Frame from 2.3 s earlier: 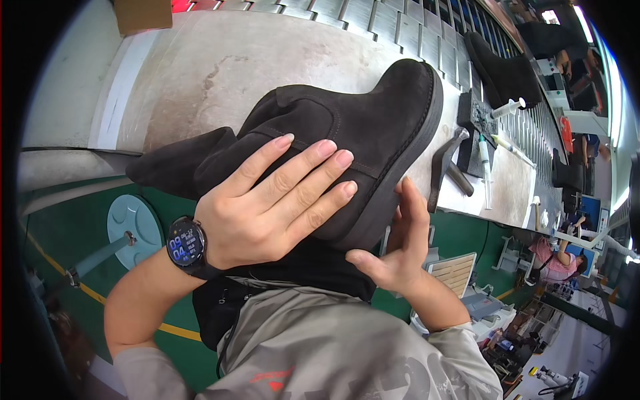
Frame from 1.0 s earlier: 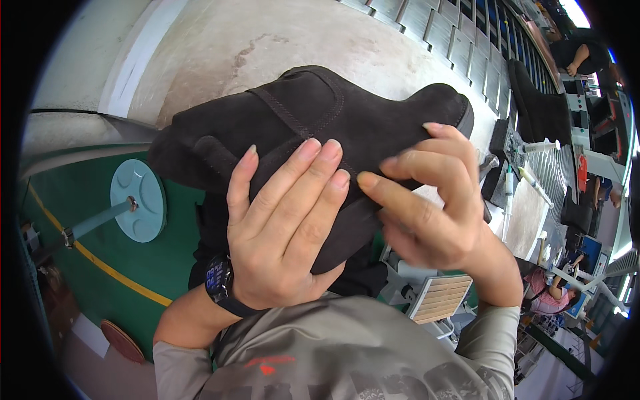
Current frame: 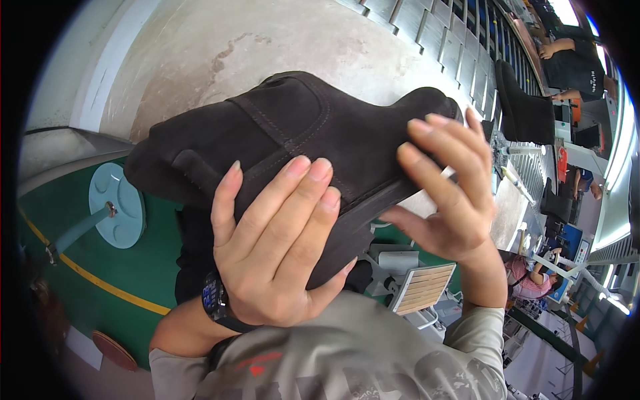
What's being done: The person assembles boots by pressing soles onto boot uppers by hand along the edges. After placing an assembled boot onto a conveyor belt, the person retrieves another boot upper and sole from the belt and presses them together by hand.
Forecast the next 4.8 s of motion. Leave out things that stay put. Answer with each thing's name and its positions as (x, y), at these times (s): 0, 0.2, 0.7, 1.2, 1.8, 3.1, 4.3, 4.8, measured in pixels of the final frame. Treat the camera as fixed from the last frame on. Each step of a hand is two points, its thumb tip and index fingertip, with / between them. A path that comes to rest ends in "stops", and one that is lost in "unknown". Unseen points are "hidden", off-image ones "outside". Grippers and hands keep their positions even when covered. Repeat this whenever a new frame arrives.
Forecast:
black suede boot with sole: (305, 135) (306, 135) (305, 131) (395, 172) (389, 175) (312, 102) (336, 139) (345, 134)
left hand: (341, 256)/(327, 184) (341, 256)/(327, 186) (338, 261)/(327, 192) (374, 238)/(375, 118) (376, 227)/(369, 120) outside/(288, 4) (389, 40)/(344, 47) (347, 40)/(368, 26)
right hand: (389, 208)/(401, 146) (379, 209)/(389, 171) (386, 217)/(404, 162) (390, 229)/(414, 119) (421, 118)/(416, 87) (432, 138)/(398, 163) (442, 56)/(412, 61) (387, 246)/(436, 178)

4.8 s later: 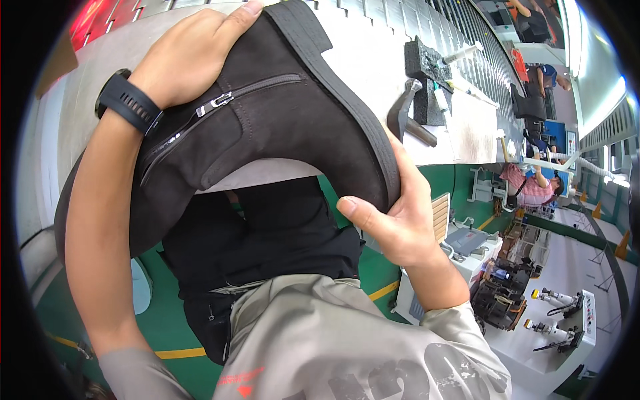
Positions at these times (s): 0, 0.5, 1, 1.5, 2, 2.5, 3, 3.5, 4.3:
black suede boot with sole: (255, 115) (243, 99) (240, 105) (256, 123) (283, 28) (414, 104) (330, 106) (247, 86) (294, 205)
left hand: (228, 30)/(245, 7) (237, 9)/outside (249, 4)/(214, 33) (256, 8)/(225, 50) unknown
right hand: (340, 204)/(368, 116) (340, 205)/(365, 122) (336, 201)/(375, 128) (318, 75)/(347, 92) unknown

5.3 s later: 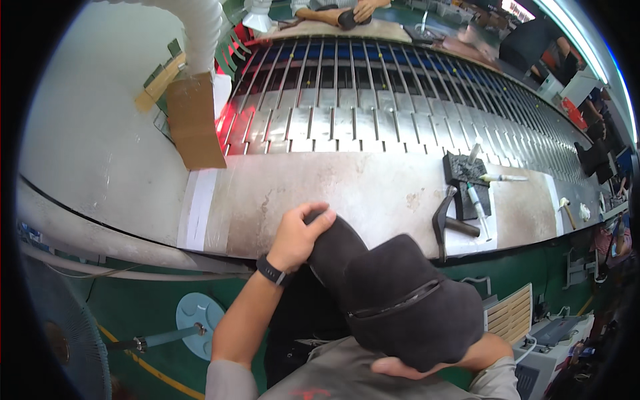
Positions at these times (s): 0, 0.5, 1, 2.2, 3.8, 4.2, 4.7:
black suede boot with sole: (390, 295) (393, 40) (384, 101) stops
left hand: (333, 211)/(329, 207) (326, 228)/(319, 219) (326, 229)/(318, 223) (306, 221)/(302, 216) (308, 223)/(304, 221) (309, 228)/(304, 223) (271, 131)/(260, 131)
right hand: (399, 328)/(384, 306) outside (366, 126)/(374, 125) (339, 307)/(334, 290) unknown

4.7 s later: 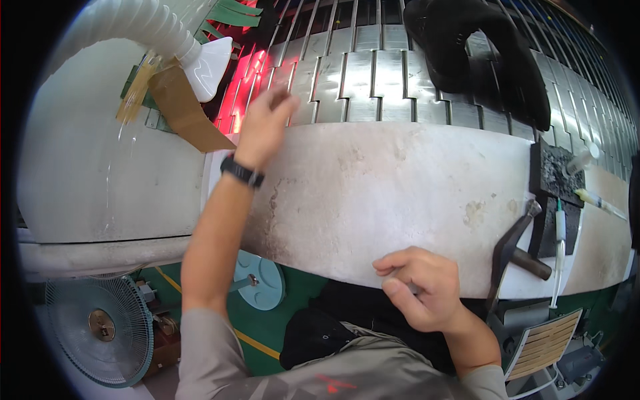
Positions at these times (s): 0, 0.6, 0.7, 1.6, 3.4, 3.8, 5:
black rubber sole: hidden hidden (253, 48) (357, 170) (323, 195) (332, 201) (332, 201)
left hand: (294, 96)/(287, 93) (244, 75)/(235, 73) (264, 70)/(256, 67) (352, 200)/(303, 131) (313, 108)/(315, 113) (317, 38)/(294, 37) (239, 35)/(194, 29)
right hand: (386, 278)/(395, 281) (382, 294)/(387, 288) (384, 287)/(387, 282) (456, 175)/(438, 142) (415, 225)/(423, 216) (391, 263)/(400, 254) (383, 308)/(390, 307)

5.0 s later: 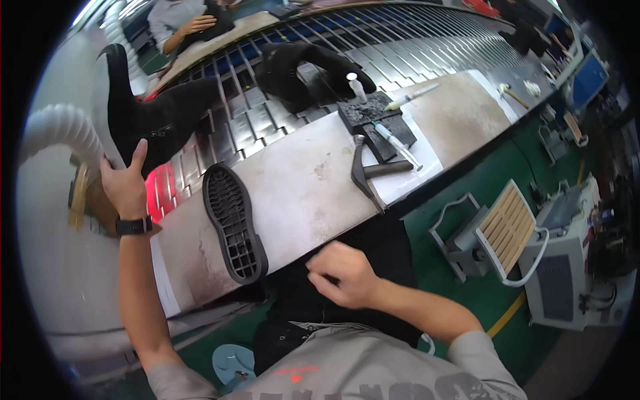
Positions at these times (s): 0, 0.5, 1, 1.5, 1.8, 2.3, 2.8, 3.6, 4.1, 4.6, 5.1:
black rubber sole: (233, 222) (233, 222) (233, 222) (233, 222) (233, 222) (238, 234) (261, 274) (261, 277) (254, 286) (247, 277) (255, 277)
black suede boot upper: (150, 120) (186, 298) (385, 311) (380, 312) (382, 305) (382, 284) (384, 283) (392, 306) (370, 312) (340, 320) (291, 329)
left hand: (138, 138)/(107, 142) (168, 395)/(149, 351) (338, 354)/(319, 295) (358, 299)/(327, 236) (355, 288)/(339, 236) (206, 175)/(206, 164) (199, 246)/(238, 222) (203, 308)/(246, 225) (219, 320)/(234, 233) (235, 358)/(228, 238) (257, 340)/(238, 242)
right hand: (313, 273)/(316, 267) (281, 348)/(275, 333) (360, 303)/(331, 313) (376, 257)/(342, 269) (362, 255)/(337, 263) (368, 248)/(337, 256) (369, 246)/(339, 253) (349, 288)/(333, 302) (347, 281)/(308, 302) unknown

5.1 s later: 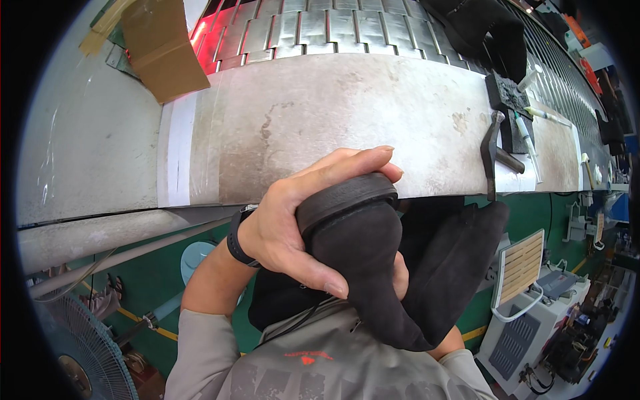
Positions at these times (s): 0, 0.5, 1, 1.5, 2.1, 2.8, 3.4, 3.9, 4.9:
black rubber sole: (344, 198) (344, 200) (345, 202) (362, 176) (365, 177) (358, 176) (355, 176) (350, 171) (345, 169)
black suede boot upper: (385, 290) (382, 289) (382, 289) (388, 277) (388, 277) (381, 285) (384, 290) (381, 288) (379, 286)
left hand: (342, 297)/(387, 146) (337, 302)/(386, 152) (339, 298)/(387, 164) (345, 209)/(354, 160) (350, 204)/(351, 161) (342, 148)/(322, 172) (352, 220)/(369, 135) (360, 200)/(363, 152) (350, 185)/(359, 152)

